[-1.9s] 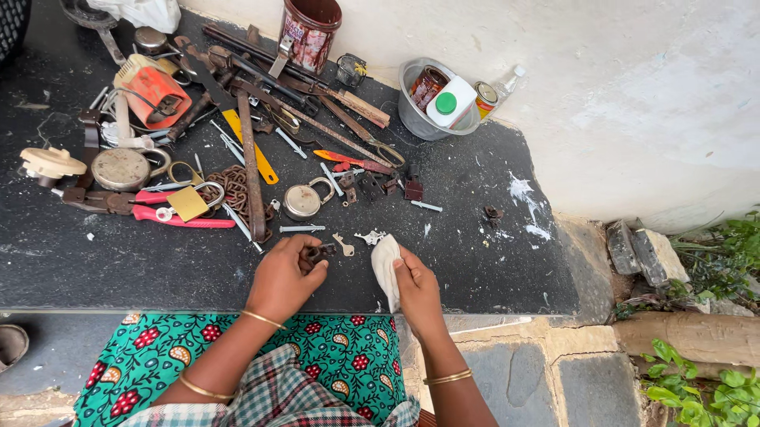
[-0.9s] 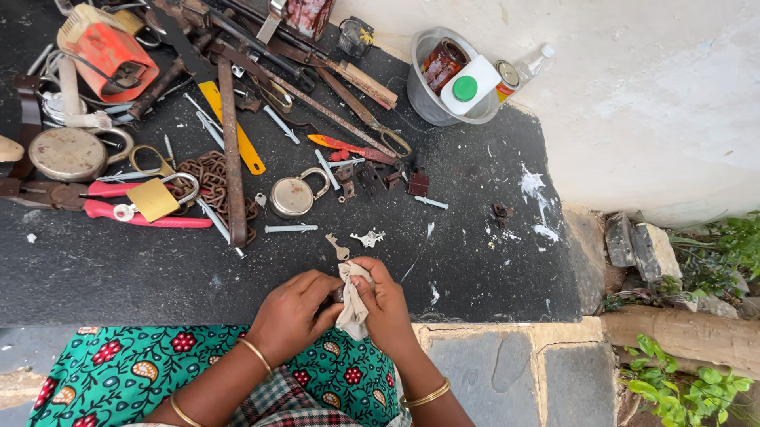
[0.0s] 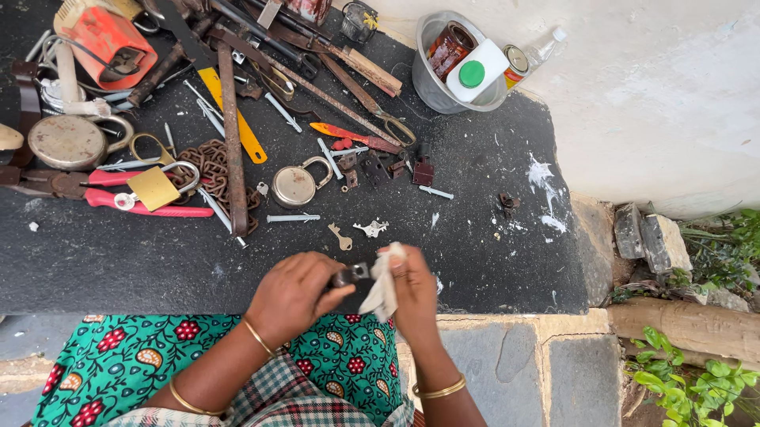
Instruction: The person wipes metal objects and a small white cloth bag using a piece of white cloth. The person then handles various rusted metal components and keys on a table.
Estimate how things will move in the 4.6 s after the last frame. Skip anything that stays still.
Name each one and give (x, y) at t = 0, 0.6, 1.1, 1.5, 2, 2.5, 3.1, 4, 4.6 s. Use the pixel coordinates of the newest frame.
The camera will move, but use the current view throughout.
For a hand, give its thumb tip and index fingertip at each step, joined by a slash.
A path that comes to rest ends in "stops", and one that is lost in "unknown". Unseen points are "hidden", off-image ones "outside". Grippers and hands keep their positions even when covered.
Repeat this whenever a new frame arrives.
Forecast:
white wiping cloth: (382, 285) (340, 300) (328, 313) (319, 314) (365, 293) (357, 300) (338, 313) (357, 278) (331, 317)
dark rusty latch bracket: (350, 275) (323, 286) (305, 271) (307, 273) (325, 292) (312, 294) (321, 270) (322, 284) (323, 289)
left hand: (348, 293)/(333, 273) (311, 266)/(331, 276) (285, 256)/(310, 263) (289, 260)/(313, 262) (315, 274)/(335, 286) (310, 265)/(327, 282) (300, 256)/(325, 257) (309, 258)/(326, 273) (320, 266)/(320, 273)
right hand: (395, 257)/(380, 253) (336, 290)/(337, 276) (324, 306)/(322, 291) (316, 315)/(311, 304) (359, 281)/(360, 272) (350, 287)/(356, 278) (328, 303)/(332, 284) (363, 276)/(357, 251) (321, 313)/(328, 288)

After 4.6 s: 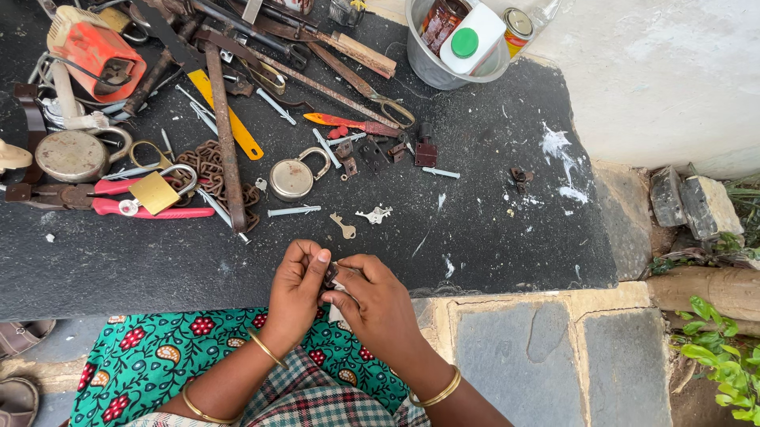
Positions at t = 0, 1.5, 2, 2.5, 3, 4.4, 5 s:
white wiping cloth: (336, 304) (338, 298) (336, 305) (355, 278) (308, 283) (321, 292) (366, 237)
dark rusty latch bracket: (329, 276) (317, 278) (318, 279) (315, 284) (303, 274) hidden (311, 273)
left hand: (325, 253)/(326, 261) (287, 252)/(317, 262) (294, 251)/(320, 269) (286, 251)/(311, 269) (277, 254)/(304, 267) (312, 271)/(341, 272) (281, 244)/(309, 260)
right hand: (325, 299)/(331, 275) (329, 289)/(332, 273) (319, 299)/(338, 287) (352, 271)/(357, 256) (308, 310)/(301, 291) (322, 308)/(327, 270) (361, 258)/(366, 232)

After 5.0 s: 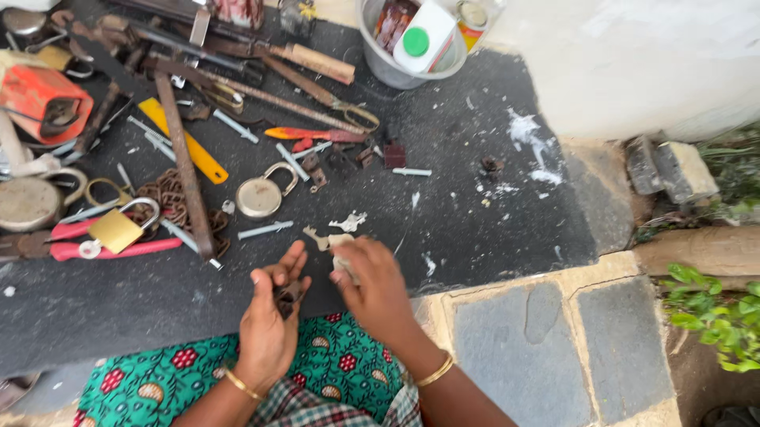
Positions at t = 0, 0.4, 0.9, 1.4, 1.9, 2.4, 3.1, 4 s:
white wiping cloth: (341, 253) (357, 267) stops
dark rusty latch bracket: (286, 297) (309, 301) (465, 220) (480, 193) (489, 189) (484, 184) (475, 197) (456, 214)
small rusty metal fitting: (490, 167) (490, 167) (490, 167) (490, 167) (493, 176) (491, 174) (483, 190) (465, 207)
left hand: (252, 271)/(283, 284) (281, 301)/(289, 275) (327, 297)/(309, 248) (323, 306)/(311, 260) (323, 308)/(312, 262) (324, 307)/(312, 261) (325, 303)/(316, 255) (317, 297)/(311, 252)
right hand: (334, 276)/(336, 250) (303, 321)/(304, 302) (450, 217)/(460, 219) (472, 198)/(487, 197) (479, 190)/(493, 193) (468, 182)/(504, 176) (462, 193)/(486, 196) (438, 217)/(488, 206)

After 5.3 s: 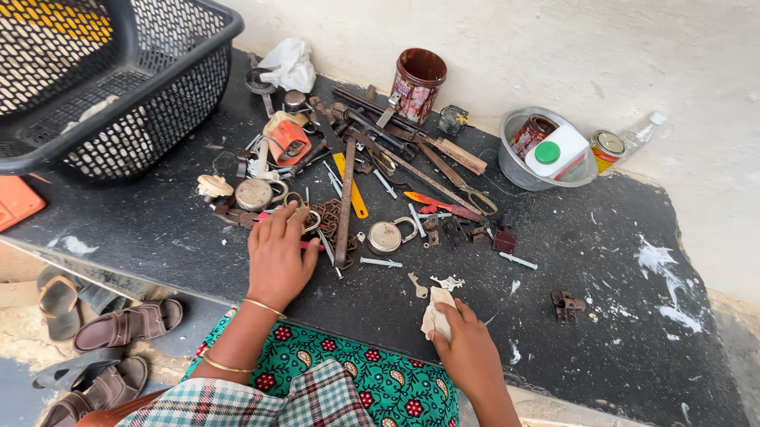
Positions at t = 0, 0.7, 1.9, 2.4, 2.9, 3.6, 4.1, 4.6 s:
white wiping cloth: (437, 313) (436, 314) (439, 320) (465, 322) (424, 307) (400, 313) (411, 326) (412, 337)
brown rusty looped bracket: (431, 229) (431, 229) (410, 276) (396, 309) (404, 298) (395, 293) (408, 311) (403, 314)
left hand: (317, 242)/(304, 209) (318, 231)/(305, 210) (397, 268)/(405, 270) (383, 289)/(414, 292) (392, 277)/(420, 284) (372, 269)/(397, 281) (389, 272)/(407, 297) (386, 275)/(401, 301)
right hand: (432, 334)/(438, 303) (429, 338)/(437, 305) (432, 333)/(445, 319) (457, 324)/(469, 298) (422, 298)/(423, 285) (394, 323)/(392, 301) (403, 314)/(416, 297) (417, 314)/(424, 304)

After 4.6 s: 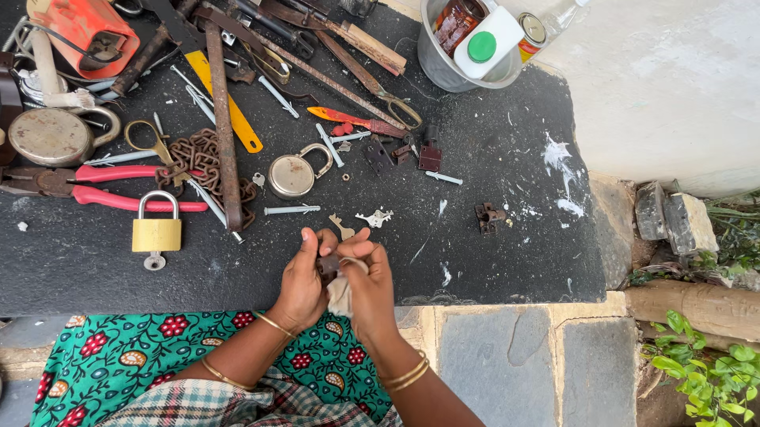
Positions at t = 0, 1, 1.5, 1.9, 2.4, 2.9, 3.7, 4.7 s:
white wiping cloth: (343, 288) (358, 298) (367, 277) (380, 273) (380, 272) (384, 284) (372, 306) (384, 274)
brown rusty looped bracket: (329, 264) (343, 273) (355, 247) (357, 243) (355, 258) (363, 262) (356, 273) (364, 254)
left hand: (302, 227)/(325, 254) (319, 270)/(375, 258) (341, 255)/(363, 214) (355, 260)/(367, 237) (359, 267)/(376, 241) (358, 271)/(377, 243) (350, 278)/(372, 263) (362, 269)/(368, 251)
right hand: (346, 262)/(351, 249) (336, 289)/(360, 264) (361, 267)/(361, 257) (381, 262)/(375, 247) (365, 272)/(367, 260) (366, 277)/(375, 273) (364, 276)/(372, 257) (377, 263)/(380, 257)

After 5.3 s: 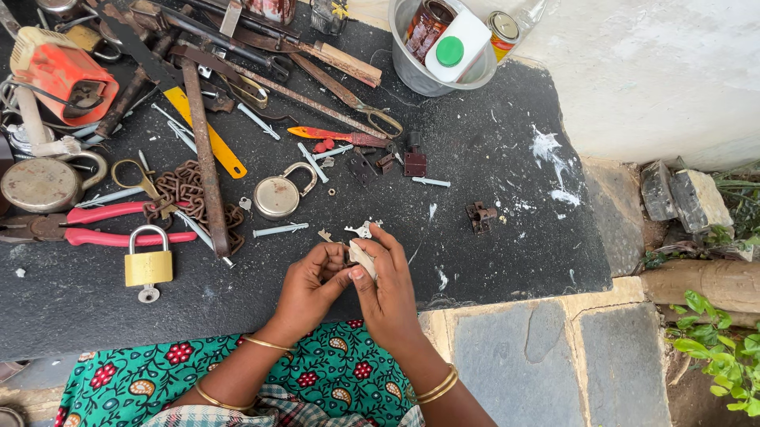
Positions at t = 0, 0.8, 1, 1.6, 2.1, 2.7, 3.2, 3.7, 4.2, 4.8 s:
white wiping cloth: (362, 260) (368, 264) (375, 278) (374, 261) (373, 280) (362, 271) (363, 260) (391, 269) stops
brown rusty looped bracket: (344, 256) (349, 259) (349, 254) (362, 274) (340, 254) (345, 262) (350, 252) (359, 269) (356, 260) (348, 269)
left hand: (355, 272)/(351, 258) (360, 273)/(353, 259) (355, 269)/(350, 255) (368, 293)/(365, 277) (350, 267)/(336, 259) (343, 268)/(362, 264) (341, 263)/(362, 249) (348, 269)/(369, 264) (345, 265)/(364, 253) (347, 273)/(362, 260)
right hand: (359, 267)/(359, 243) (367, 278)/(359, 257) (374, 280)/(361, 265) (370, 261)/(367, 248) (382, 259)/(373, 249) (350, 282)/(345, 257) (359, 278)/(367, 231) (391, 252)/(389, 235) (384, 259)/(387, 238) (382, 258)/(394, 232)

